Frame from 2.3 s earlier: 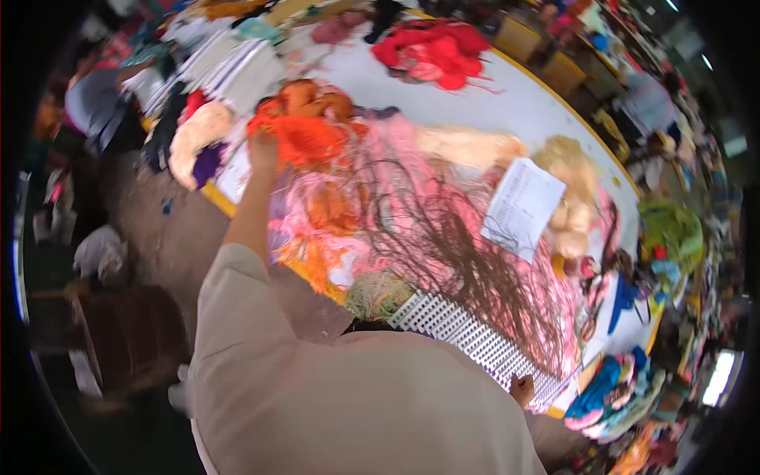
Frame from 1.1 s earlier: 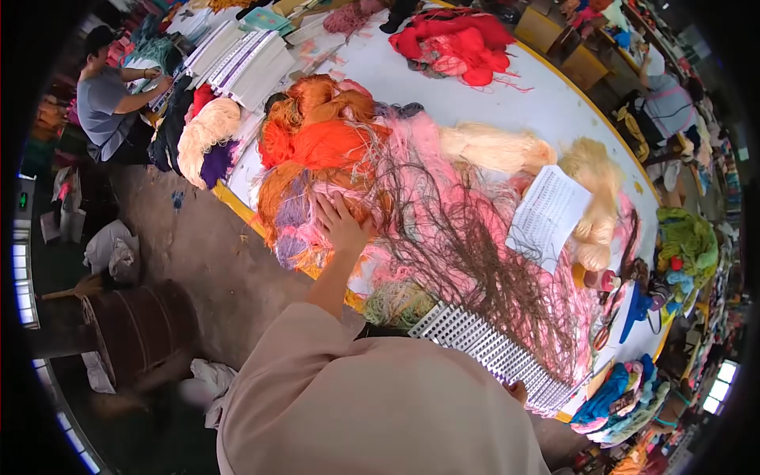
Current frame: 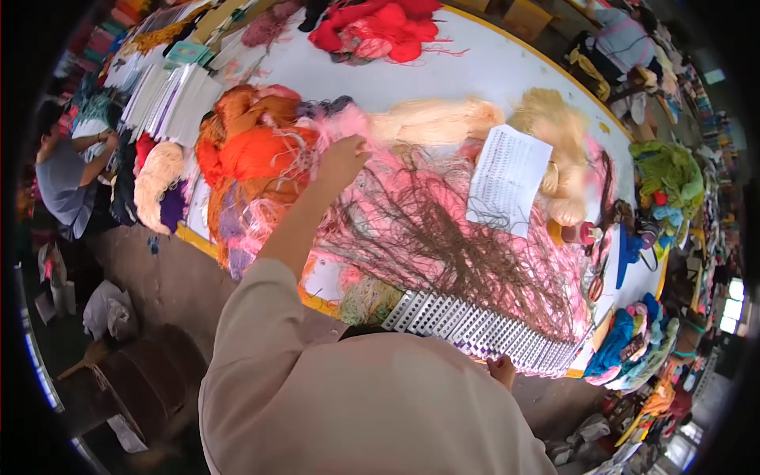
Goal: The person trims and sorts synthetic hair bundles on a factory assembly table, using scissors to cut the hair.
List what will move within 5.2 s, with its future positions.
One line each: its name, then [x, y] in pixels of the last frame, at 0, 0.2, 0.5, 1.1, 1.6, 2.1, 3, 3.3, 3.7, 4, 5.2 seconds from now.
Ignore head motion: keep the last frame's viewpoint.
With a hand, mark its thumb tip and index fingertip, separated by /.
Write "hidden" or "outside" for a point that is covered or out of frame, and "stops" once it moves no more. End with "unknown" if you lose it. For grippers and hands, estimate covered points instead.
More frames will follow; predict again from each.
peach-blonde hair bundle: [435, 122] [448, 119] [449, 124] [432, 82] outside outside [318, 268] [301, 264] [266, 319] outside [271, 442]
left hand: [370, 156]/[364, 144] [401, 130]/[394, 107] [404, 139]/[390, 123] [459, 27]/[467, 0] unknown
right hand: [489, 360]/[497, 367] [481, 383]/[486, 390] [478, 396]/[482, 403] [483, 344]/[486, 348] [501, 365]/[504, 359] [376, 272]/[373, 265] [488, 200]/[501, 187] [378, 290]/[386, 247] [392, 272]/[393, 251] unknown

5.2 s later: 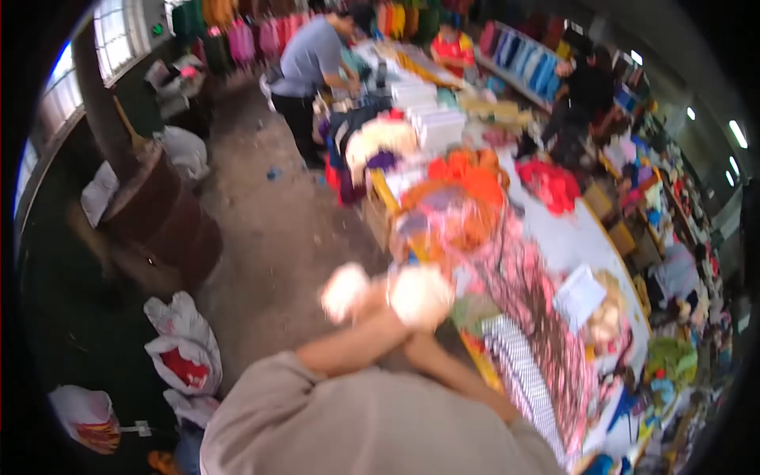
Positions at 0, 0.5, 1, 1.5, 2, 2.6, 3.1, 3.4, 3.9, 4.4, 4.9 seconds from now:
peach-blonde hair bundle: [404, 296] [412, 238] [457, 277] [521, 365] [570, 405] [583, 410] [586, 401] [610, 393] [556, 346] [463, 277] [459, 273]
red-handled scissors: [598, 412] [598, 412] [598, 412] [598, 412] [598, 412] [599, 411] [596, 425] [626, 410] [598, 379] [517, 332] [506, 309]
left hand: [427, 289]/[431, 288] [385, 216]/[392, 206] [395, 213]/[394, 190] [504, 317]/[504, 270] [582, 375]/[587, 369] [590, 396]/[589, 386] [588, 390]/[586, 384] [616, 392]/[610, 370] [534, 304]/[578, 279] [423, 232]/[489, 223] [419, 222]/[482, 218]
right hand: [390, 332]/[387, 322] [455, 208]/[455, 190] [580, 274]/[591, 254] [560, 361]/[566, 349] [574, 433]/[572, 433] [593, 414]/[597, 414] [595, 419]/[595, 423] [625, 407]/[629, 405] [601, 395]/[580, 372] [511, 351]/[498, 333] [501, 324]/[489, 314]

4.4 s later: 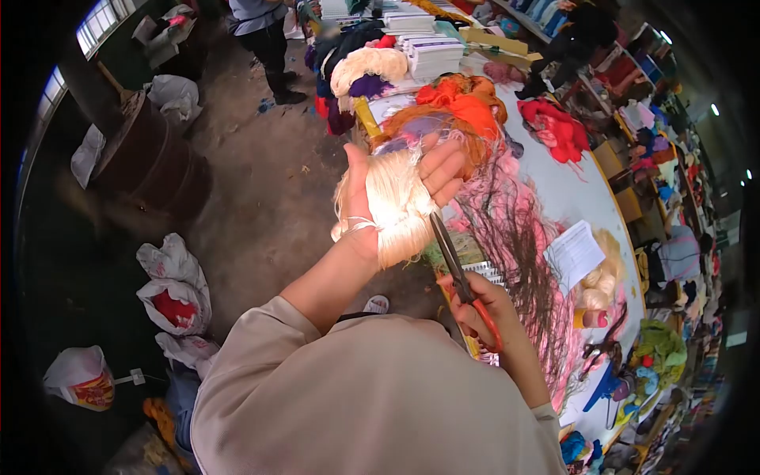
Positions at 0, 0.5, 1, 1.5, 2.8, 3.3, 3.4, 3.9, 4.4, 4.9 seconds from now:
peach-blonde hair bundle: [395, 204] [395, 199] [406, 169] [370, 159] [335, 152] [359, 138] [374, 134] [360, 146] [352, 165] [363, 179]
red-handled scissors: [464, 287] [452, 251] [415, 196] [413, 194] [339, 65] [424, 202] [425, 217] [429, 195] [417, 210] [423, 252]
left hand: [344, 146]/[434, 137] [347, 136]/[432, 132] [369, 130]/[434, 134] [333, 118]/[392, 117] [375, 138]/[382, 111] [344, 91]/[353, 81] [362, 89]/[370, 81] [391, 130]/[385, 116] [344, 156]/[364, 167] [358, 158]/[380, 156]
right hand: [455, 312]/[446, 284] [444, 273]/[437, 257] [418, 221]/[418, 188] [404, 203]/[398, 176] [347, 83]/[336, 59] [446, 198]/[400, 215] [446, 209]/[394, 231] [441, 196]/[395, 210] [416, 222]/[394, 228] [420, 237]/[402, 262]

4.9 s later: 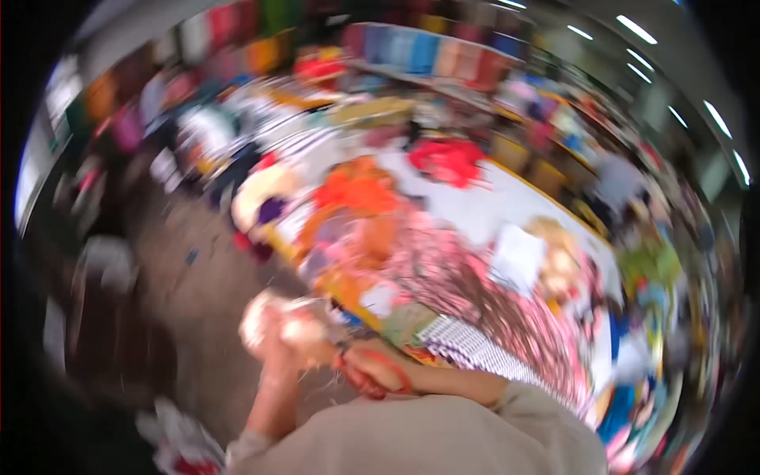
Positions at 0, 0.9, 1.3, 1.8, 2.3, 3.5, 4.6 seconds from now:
peach-blonde hair bundle: [287, 327] [343, 328] [336, 325] [326, 321] [297, 269] [331, 302] [339, 309]
red-handled scissors: [356, 366] [387, 334] [383, 339] [377, 349] [388, 326] [371, 313] [384, 331]
left hand: [276, 313]/[292, 302] [318, 306]/[339, 303] [333, 308]/[337, 303] [333, 304]/[342, 307] [288, 214]/[296, 213] [296, 269]/[317, 286] [341, 292]/[337, 297]
right hand: [352, 351]/[349, 375] [391, 339]/[380, 361] [386, 334]/[373, 363] [370, 329]/[374, 356] [401, 311]/[367, 331] [369, 321]/[358, 315] [390, 330]/[376, 348]

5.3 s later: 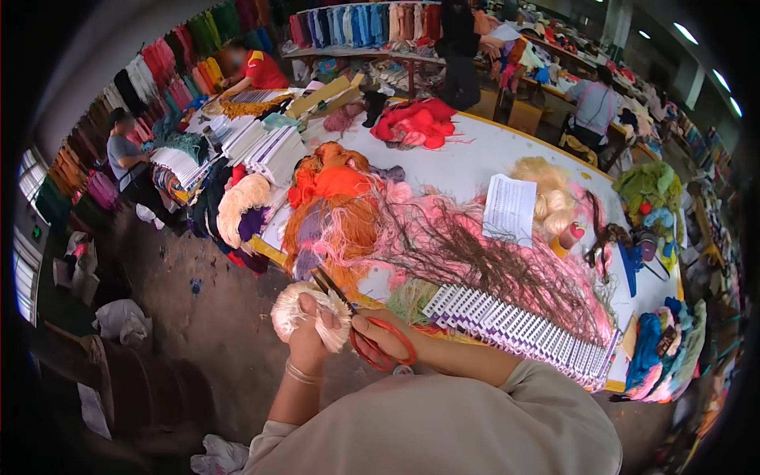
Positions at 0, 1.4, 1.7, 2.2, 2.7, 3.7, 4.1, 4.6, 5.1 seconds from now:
peach-blonde hair bundle: [311, 315] [302, 313] [300, 302] [300, 281] [230, 316] [263, 324] [276, 335] [264, 327] [230, 336]
red-handled scissors: [356, 318] [354, 287] [355, 275] [465, 202] [398, 279] [341, 336] [338, 336] [358, 317] [442, 311]
left hand: [302, 294]/[314, 301] [338, 305]/[315, 255] [335, 300]/[314, 250] [258, 289]/[245, 255] [177, 306]/[214, 253] [210, 301]/[251, 259] [222, 307]/[262, 270] [229, 299]/[250, 268] [172, 298]/[188, 288]
right hand: [356, 317]/[356, 340] [337, 340]/[333, 265] [334, 321]/[338, 238] [436, 232]/[447, 177] [389, 276]/[376, 273] [338, 357]/[332, 334] [332, 360]/[328, 336] [346, 350]/[335, 319] [433, 331]/[429, 311]

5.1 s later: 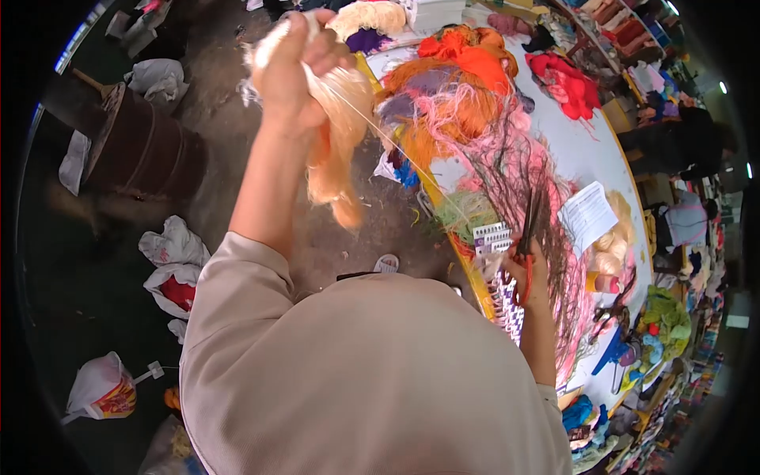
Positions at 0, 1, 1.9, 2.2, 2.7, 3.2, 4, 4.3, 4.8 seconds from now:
peach-blonde hair bundle: [332, 107] [414, 117] [390, 127] [386, 131] [416, 145] [388, 108] [231, 227] [247, 209] [284, 207]
red-handled scissors: [525, 249] [497, 166] [501, 219] [476, 222] [485, 218] [537, 223] [454, 277] [469, 275] [467, 265]
left hand: [293, 16]/[329, 19] [482, 186]/[501, 73] [328, 78]/[420, 59] [321, 78]/[406, 57] [355, 80]/[446, 81] [304, 167]/[320, 187] [161, 382]/[193, 404] [183, 342]/[210, 367] [229, 319]/[251, 336]
right hand: [504, 259]/[513, 239] [432, 217]/[473, 133] [491, 240]/[477, 208] [461, 247]/[451, 215] [466, 244]/[463, 215] [530, 247]/[510, 211] [444, 338]/[421, 283] [447, 335]/[427, 283] [441, 332]/[425, 271]

